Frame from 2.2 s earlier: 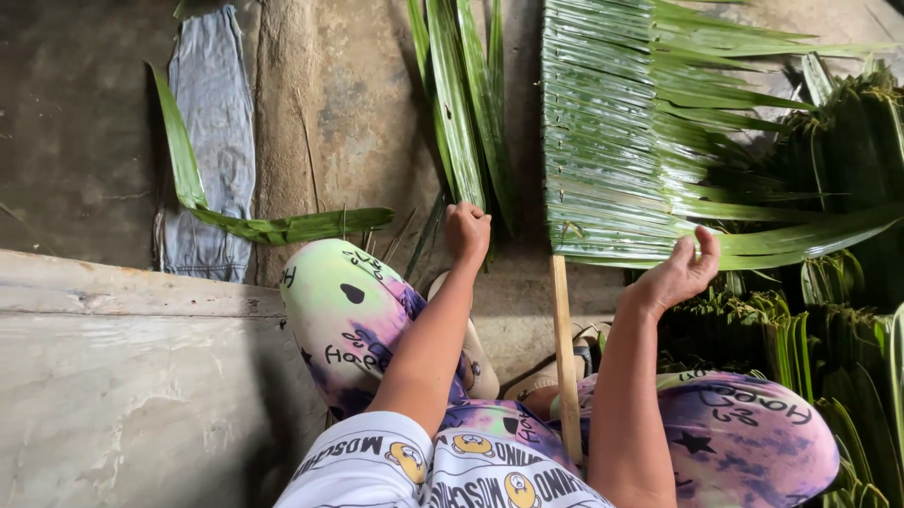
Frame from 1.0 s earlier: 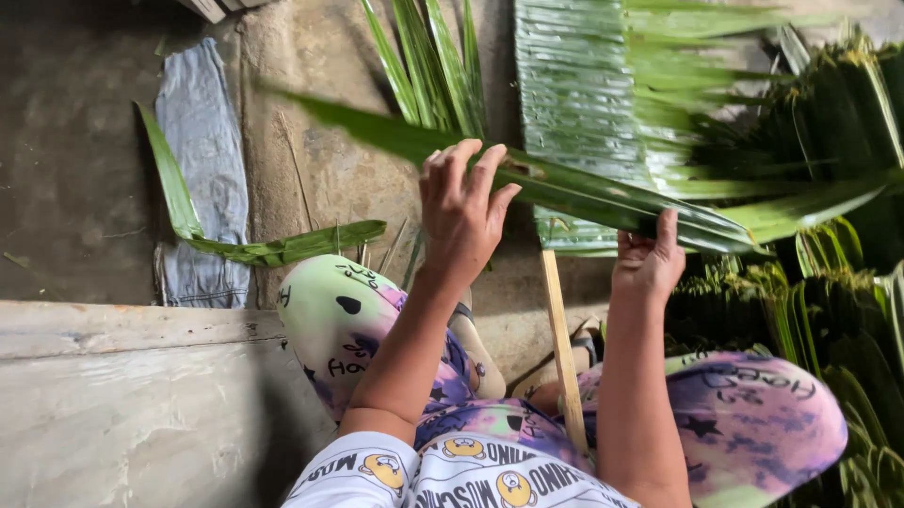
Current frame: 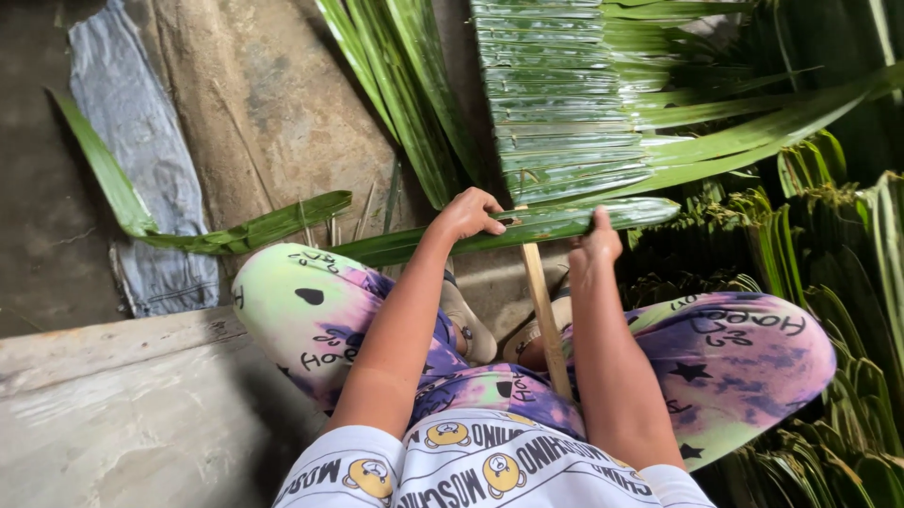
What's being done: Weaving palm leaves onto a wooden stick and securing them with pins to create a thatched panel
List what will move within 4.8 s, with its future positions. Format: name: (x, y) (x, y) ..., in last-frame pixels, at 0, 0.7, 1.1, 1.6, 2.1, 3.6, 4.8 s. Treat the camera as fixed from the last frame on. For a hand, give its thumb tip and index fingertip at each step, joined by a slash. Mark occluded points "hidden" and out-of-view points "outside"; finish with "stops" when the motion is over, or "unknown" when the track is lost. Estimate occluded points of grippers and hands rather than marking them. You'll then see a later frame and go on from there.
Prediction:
long green palm leaf: (459, 234) (494, 232) (491, 234) (490, 235) (498, 231) (566, 218) (605, 209)
left hand: (505, 231)/(506, 215) (511, 230)/(510, 216) (510, 229)/(509, 216) (508, 228)/(507, 215) (508, 233)/(480, 209) (523, 218)/(513, 211) (513, 213)/(516, 220)
right hand: (596, 208)/(601, 219) (550, 212)/(558, 221) (548, 212)/(557, 221) (534, 214)/(544, 226) (532, 217)/(544, 230) (559, 212)/(565, 227) (577, 197)/(578, 216)

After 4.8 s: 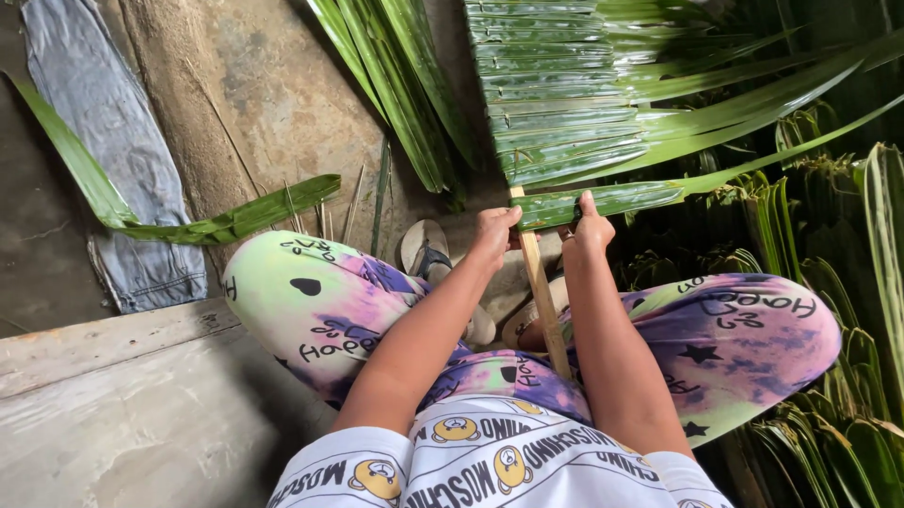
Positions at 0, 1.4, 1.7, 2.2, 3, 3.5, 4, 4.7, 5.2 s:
long green palm leaf: (614, 199) (639, 172) (644, 219) (627, 186) (630, 184) (631, 182) (625, 174) (628, 181) (623, 181)
left hand: (520, 205)/(523, 212) (507, 196)/(519, 215) (521, 214)/(529, 228) (527, 237)/(522, 232) (496, 179)/(498, 197) (500, 171)/(499, 180) (508, 176)/(504, 193) (530, 180)/(522, 177) (502, 188)/(492, 192)
right hand: (584, 186)/(585, 205) (600, 172)/(608, 188) (602, 201)/(603, 220) (593, 181)/(597, 193) (590, 170)/(582, 190) (597, 172)/(590, 187) (601, 168)/(598, 179) (596, 180)/(589, 192) (594, 177)/(589, 186)

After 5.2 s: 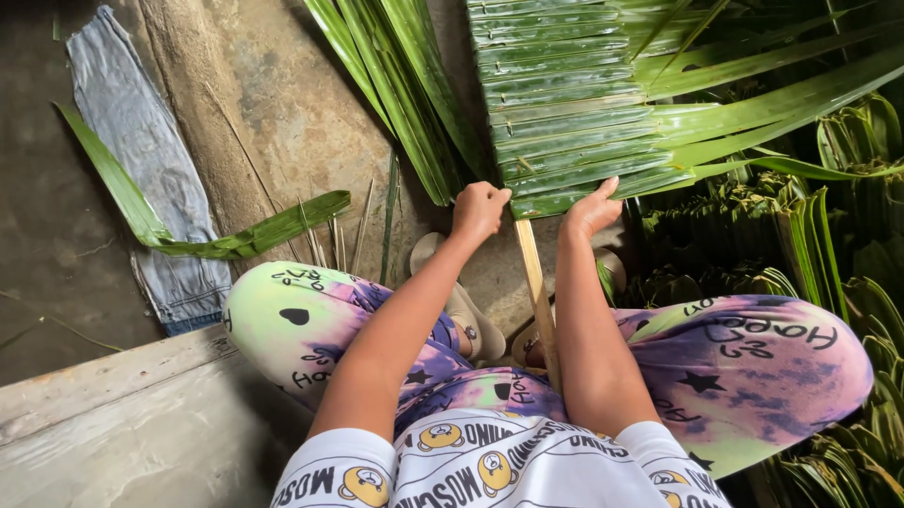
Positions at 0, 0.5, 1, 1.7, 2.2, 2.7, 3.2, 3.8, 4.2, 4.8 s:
long green palm leaf: (643, 182) (646, 176) (636, 175) (635, 169) (638, 172) (637, 165) (637, 165) (638, 158) (643, 144) (635, 152)
thatched palm panel on wooden stick: (568, 99) (569, 97) (569, 100) (566, 99) (566, 101) (568, 92) (569, 91) (570, 79) (569, 57) (558, 67)
left hand: (511, 194)/(502, 198) (517, 184)/(514, 191) (523, 183)/(515, 187) (529, 188)/(518, 186) (524, 189)/(513, 187) (531, 182)/(518, 181) (521, 155)/(515, 150) (499, 164)/(510, 157) (509, 180)/(510, 169) (508, 181)/(518, 183)
right hand: (613, 177)/(608, 186) (620, 173)/(608, 186) (618, 168)/(594, 192) (622, 160)/(593, 185) (582, 164)/(572, 190) (535, 170)/(543, 192) (532, 163)/(543, 176) (539, 144)/(547, 156) (540, 133)/(540, 143) (541, 138)/(541, 147)

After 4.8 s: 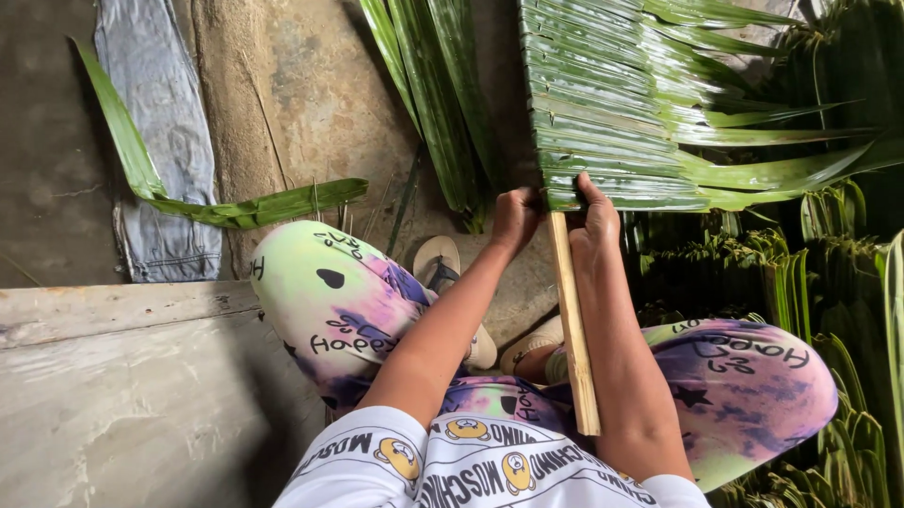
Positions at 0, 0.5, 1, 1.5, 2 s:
long green palm leaf: (664, 195) (666, 195) (653, 200) (645, 208) (647, 204)
thatched palm panel on wooden stick: (610, 104) (610, 107) (601, 100) (589, 99) (592, 98)
left hand: (539, 201)/(549, 203) (541, 200)/(551, 197) (564, 189)/(560, 189) (570, 174)/(572, 182) (587, 239)/(589, 236)
right hand: (580, 166)/(576, 175) (574, 169)/(581, 184) (573, 177)/(572, 187) (590, 173)/(579, 183) (594, 180)/(564, 181)

